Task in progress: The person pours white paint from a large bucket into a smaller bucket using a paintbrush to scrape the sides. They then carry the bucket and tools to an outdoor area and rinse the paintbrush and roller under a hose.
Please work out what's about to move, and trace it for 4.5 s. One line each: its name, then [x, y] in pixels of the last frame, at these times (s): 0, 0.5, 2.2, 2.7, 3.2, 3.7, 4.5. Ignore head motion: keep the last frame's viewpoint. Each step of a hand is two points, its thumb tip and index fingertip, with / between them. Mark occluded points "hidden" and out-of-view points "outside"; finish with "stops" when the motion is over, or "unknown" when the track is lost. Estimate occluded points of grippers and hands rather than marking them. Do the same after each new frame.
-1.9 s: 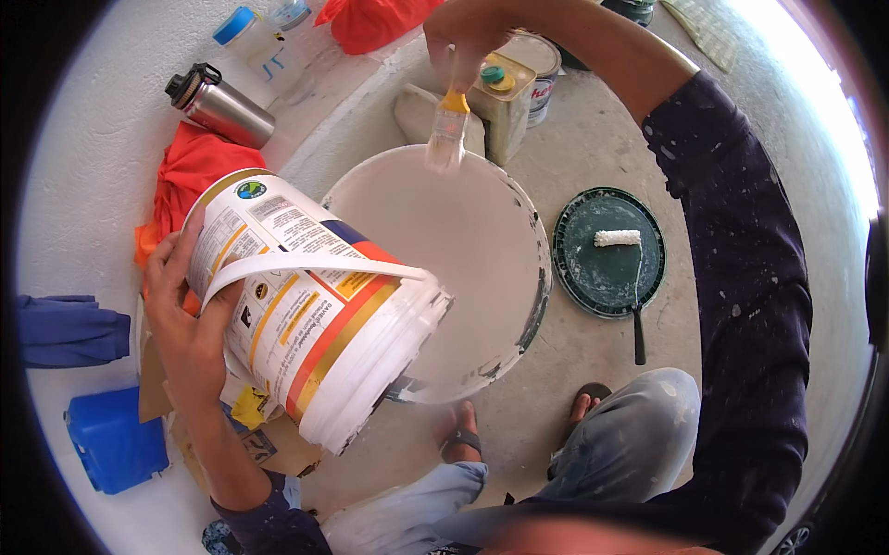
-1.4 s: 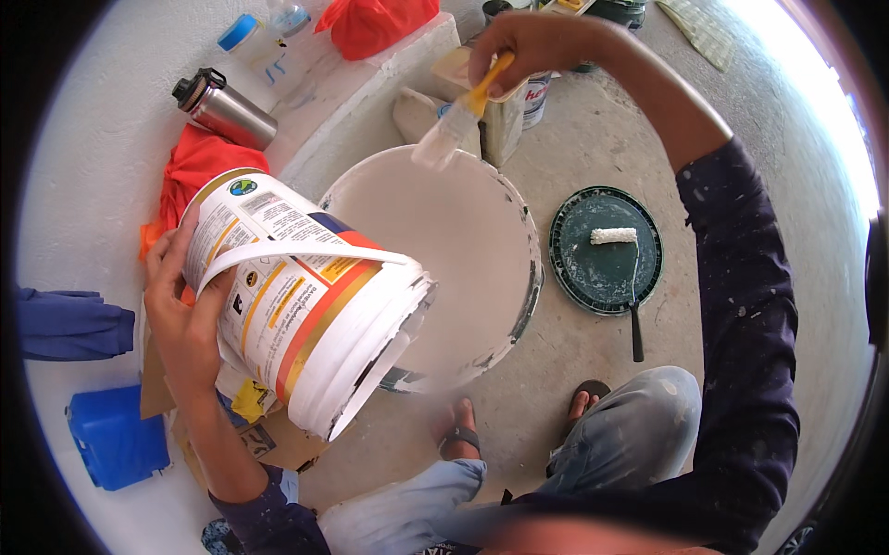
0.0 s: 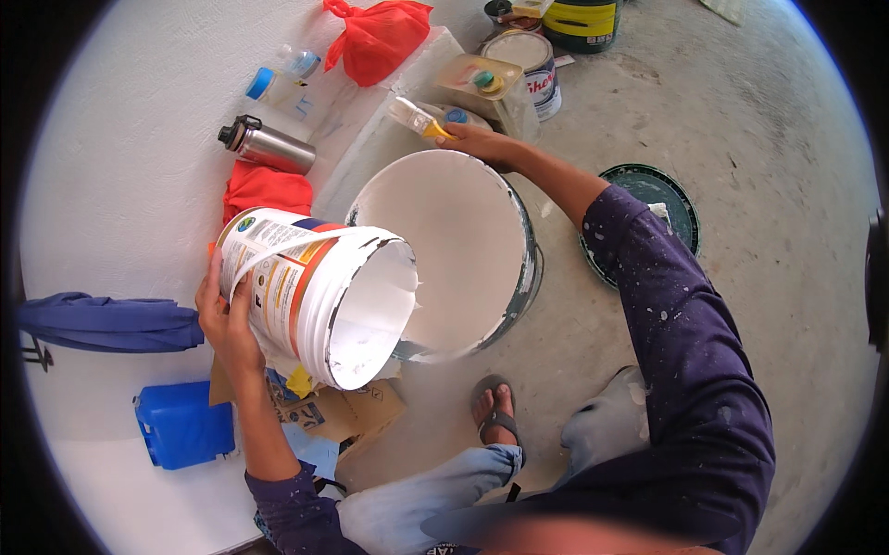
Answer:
white paint pail with orange stripe: [317, 294] [324, 279] [359, 289] [382, 303] [385, 284] [396, 283] [349, 283]
yellow-handled paintbrush: [428, 128] [560, 132] [668, 246] [695, 225] [748, 170] hidden hidden
left hand: [238, 273]/[219, 246] [242, 251]/[224, 236] [289, 247]/[251, 204] [319, 270]/[267, 220] [315, 240]/[260, 206] [323, 240]/[273, 214] [261, 261]/[271, 248]
right hand: [433, 142]/[437, 146] [548, 158]/[548, 167] [644, 254]/[631, 261] [684, 256]/[678, 245] [722, 176]/[713, 132] [722, 164]/[709, 107] [365, 303]/[360, 288]

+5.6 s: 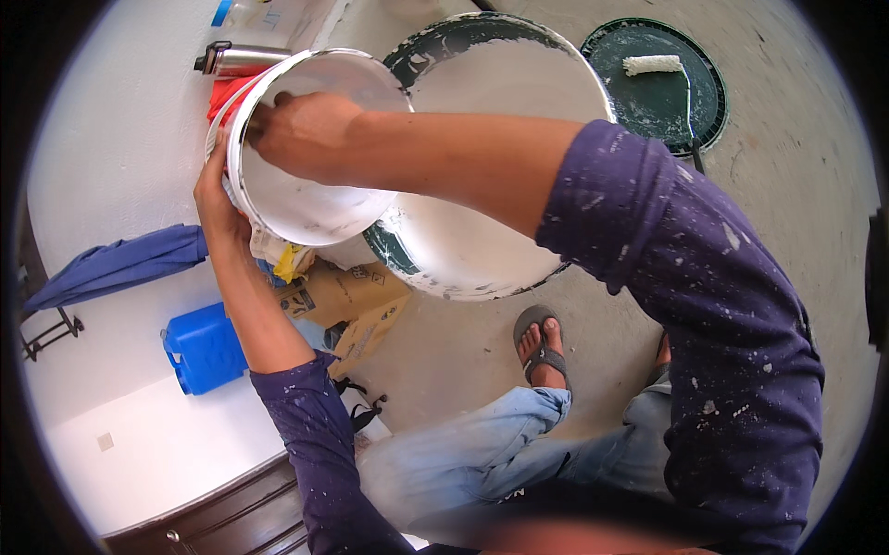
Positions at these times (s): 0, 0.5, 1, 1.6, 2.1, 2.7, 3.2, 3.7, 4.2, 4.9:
white paint pail with orange stripe: [308, 147] [314, 141] [319, 130] [344, 121] [364, 113] [365, 113] [358, 119] [364, 120] [358, 123] [355, 122]
yellow-handled paintbrush: hidden hidden hidden hidden [444, 121] [611, 127] [649, 140] [702, 154] [698, 135] [689, 145]
left hand: [220, 137]/[238, 128] [224, 132]/[242, 129] [229, 119]/[246, 127] [252, 91]/[236, 99] [277, 78]/[241, 84] [264, 87]/[237, 103] [255, 96]/[250, 111] [256, 100]/[254, 119] [245, 105]/[244, 122] [244, 106]/[239, 126]
right hand: [297, 158]/[274, 149] [306, 152]/[289, 146] [317, 134]/[307, 129] [345, 109]/[326, 100] [487, 103]/[453, 105] [685, 135]/[650, 116] [732, 169]/[695, 139] [788, 187]/[749, 151] [760, 152]/[741, 132] [765, 192]/[727, 141]

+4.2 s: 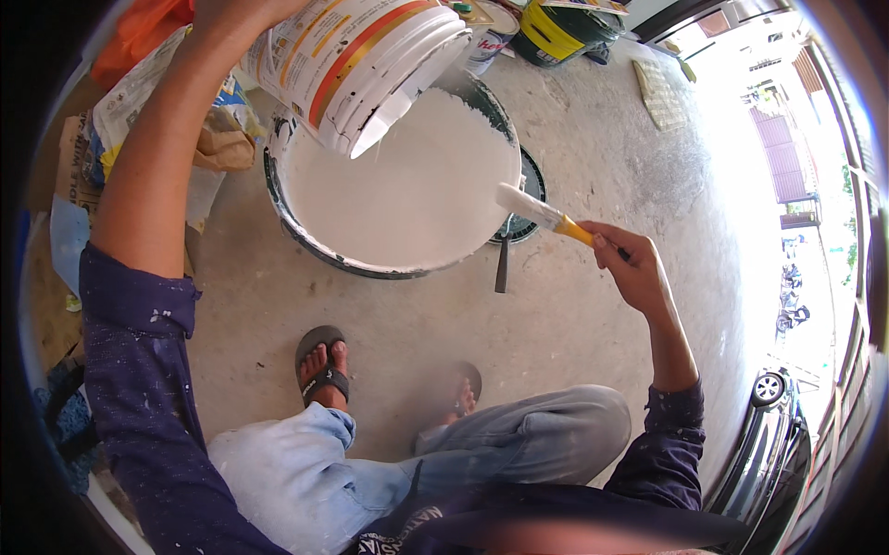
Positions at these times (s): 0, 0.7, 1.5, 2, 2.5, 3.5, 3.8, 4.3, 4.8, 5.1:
white paint pail with orange stripe: [361, 67] [356, 64] [332, 55] [307, 47] [334, 59] [356, 74] [357, 77] [353, 70] [308, 61] [296, 62]
yellow-handled paintbrush: [553, 221] [552, 222] [584, 222] [388, 42] [448, 106] [532, 218] [545, 235] [548, 216] [396, 64] [413, 92]
right hand: [593, 239]/[581, 228] [591, 259]/[579, 226] [623, 248]/[616, 232] [432, 71]/[416, 47] [359, 62]/[335, 33] [579, 253]/[562, 236] [595, 267]/[575, 249] [597, 249]/[586, 223] [452, 100]/[430, 73] [322, 31]/[311, 17]

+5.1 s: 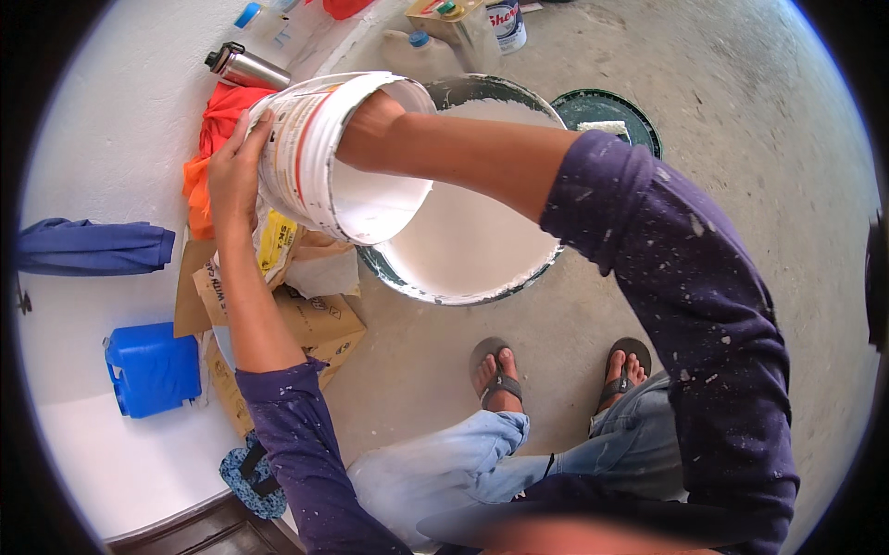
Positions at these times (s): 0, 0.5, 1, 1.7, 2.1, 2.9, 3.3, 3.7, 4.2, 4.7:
white paint pail with orange stripe: [338, 160] [372, 153] [391, 142] [388, 146] [389, 149] [385, 138] [380, 140] [377, 135] [342, 151] [345, 158]
yellow-handled paintbrush: [414, 148] [464, 166] [510, 186] [616, 204] [645, 210] [649, 190] [646, 208] [618, 193] [350, 153] hidden
left hand: [267, 117]/[252, 116] [308, 92]/[274, 88] [321, 87]/[275, 81] [302, 88]/[293, 103] [302, 90]/[295, 112] [289, 92]/[279, 125] [286, 94]/[275, 134] [282, 101]/[275, 113] [258, 114]/[265, 123] [266, 111]/[266, 116]
right hand: [328, 138]/[315, 131] [389, 153]/[365, 147] [561, 182]/[532, 173] [673, 228]/[647, 205] [709, 224]/[675, 205] [698, 213]/[670, 176] [696, 230]/[667, 200] [678, 218]/[645, 195] [425, 147]/[397, 140] [324, 151]/[310, 136]

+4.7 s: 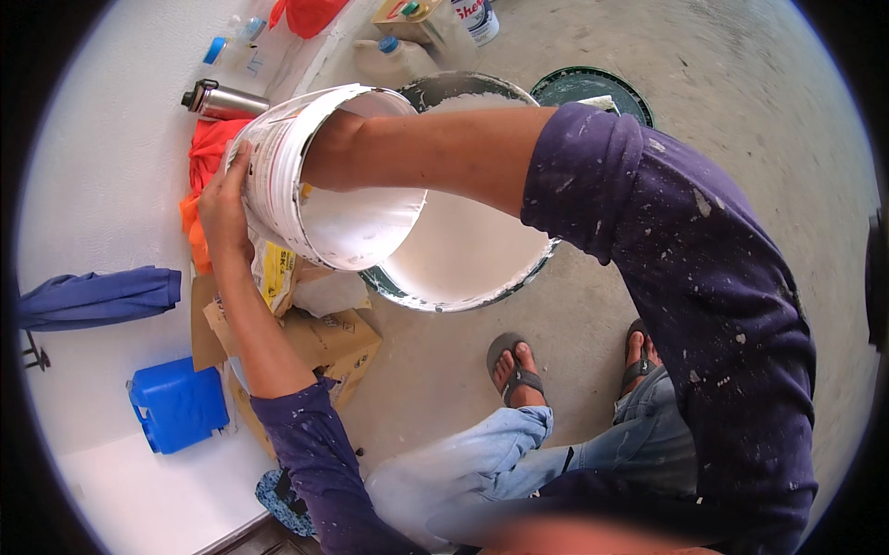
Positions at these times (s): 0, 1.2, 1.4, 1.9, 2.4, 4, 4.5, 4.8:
white paint pail with orange stripe: [331, 178] [367, 154] [367, 153] [353, 160] [330, 165] [368, 154] [362, 161] [362, 152]
yellow-handled paintbrush: hidden [596, 184] [619, 192] [620, 187] [322, 162] [606, 194] [642, 180] [628, 157]
left hand: [243, 145]/[247, 148] [268, 130]/[247, 128] [262, 135]/[243, 132] [254, 137]/[243, 135] [247, 136]/[251, 138] [261, 128]/[261, 146] [255, 131]/[264, 162] [255, 139]/[263, 164]
right hand: [309, 174]/[292, 161] [660, 197]/[622, 188] [684, 209]/[648, 196] [694, 196]/[657, 180] [364, 162]/[345, 153] [673, 209]/[630, 195] [703, 199]/[664, 175] [696, 164]/[651, 142]

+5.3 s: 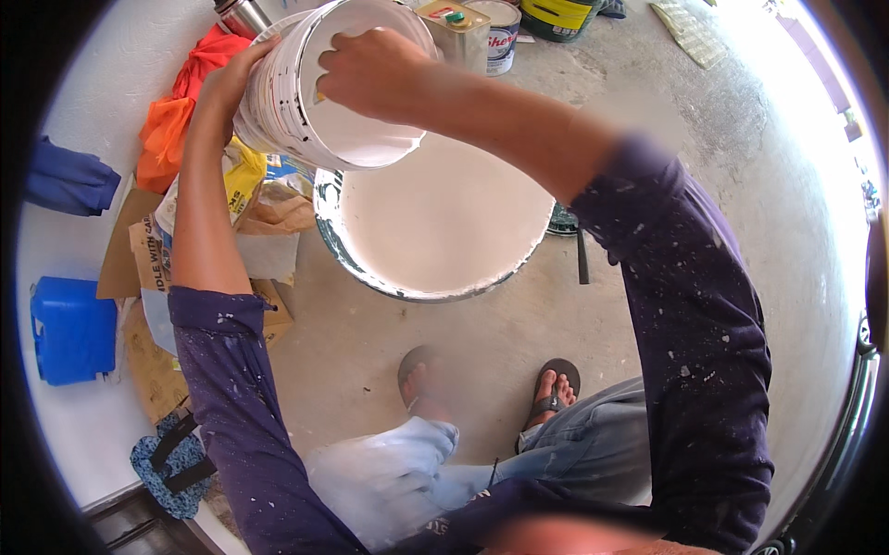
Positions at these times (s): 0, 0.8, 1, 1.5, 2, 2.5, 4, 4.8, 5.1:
white paint pail with orange stripe: [331, 89] [369, 103] [367, 100] [359, 103] [355, 106] [333, 90] [352, 110] [335, 124] [342, 127]
yellow-handled paintbrush: [321, 94] [474, 144] [532, 186] [584, 236] [592, 233] hidden [621, 237] hidden hidden
left hand: [276, 40]/[277, 68] [311, 31]/[289, 49] [310, 31]/[290, 45] [282, 37]/[269, 61] [284, 38]/[274, 62] [292, 29]/[286, 58] [265, 53]/[265, 65] [275, 50]/[276, 59] [293, 47]/[275, 49]
right hand: [354, 87]/[342, 85] [530, 153]/[499, 140] [603, 213]/[566, 192] [641, 267]/[615, 245] [649, 253]/[624, 230] [374, 82]/[366, 81] [666, 260]/[649, 235] [329, 107]/[305, 93] [335, 111]/[310, 94]

